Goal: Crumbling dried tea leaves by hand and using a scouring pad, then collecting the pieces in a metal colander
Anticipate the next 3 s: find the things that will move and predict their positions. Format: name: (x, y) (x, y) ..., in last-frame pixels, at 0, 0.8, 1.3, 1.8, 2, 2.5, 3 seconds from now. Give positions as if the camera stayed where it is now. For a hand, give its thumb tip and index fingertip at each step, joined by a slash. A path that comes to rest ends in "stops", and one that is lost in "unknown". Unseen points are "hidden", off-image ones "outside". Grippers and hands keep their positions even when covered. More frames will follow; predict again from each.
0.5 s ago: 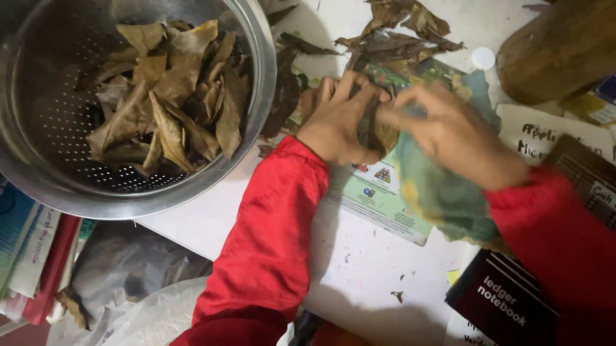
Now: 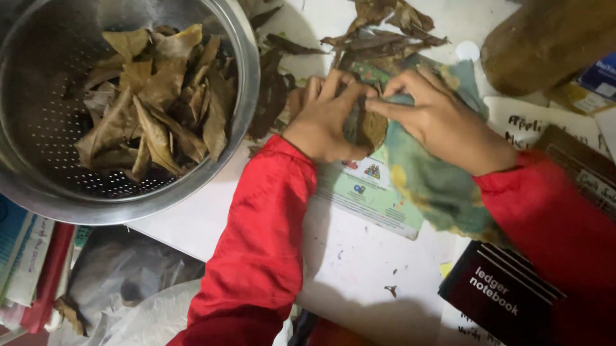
brown dried leaf: (369, 123) (379, 108) (379, 107) (379, 108) (380, 117) stops
left hand: (365, 158)/(368, 94) (368, 161)/(370, 120) (384, 138)/(384, 114) (378, 146)/(371, 132) (362, 128)/(369, 114) (363, 135)/(367, 88) (357, 130)/(369, 95)
right hand: (407, 111)/(369, 100) (413, 106)/(385, 96) (416, 92)/(386, 73) (416, 84)/(387, 67) (408, 106)/(384, 104) (402, 116)/(383, 104) (392, 128)/(380, 118)

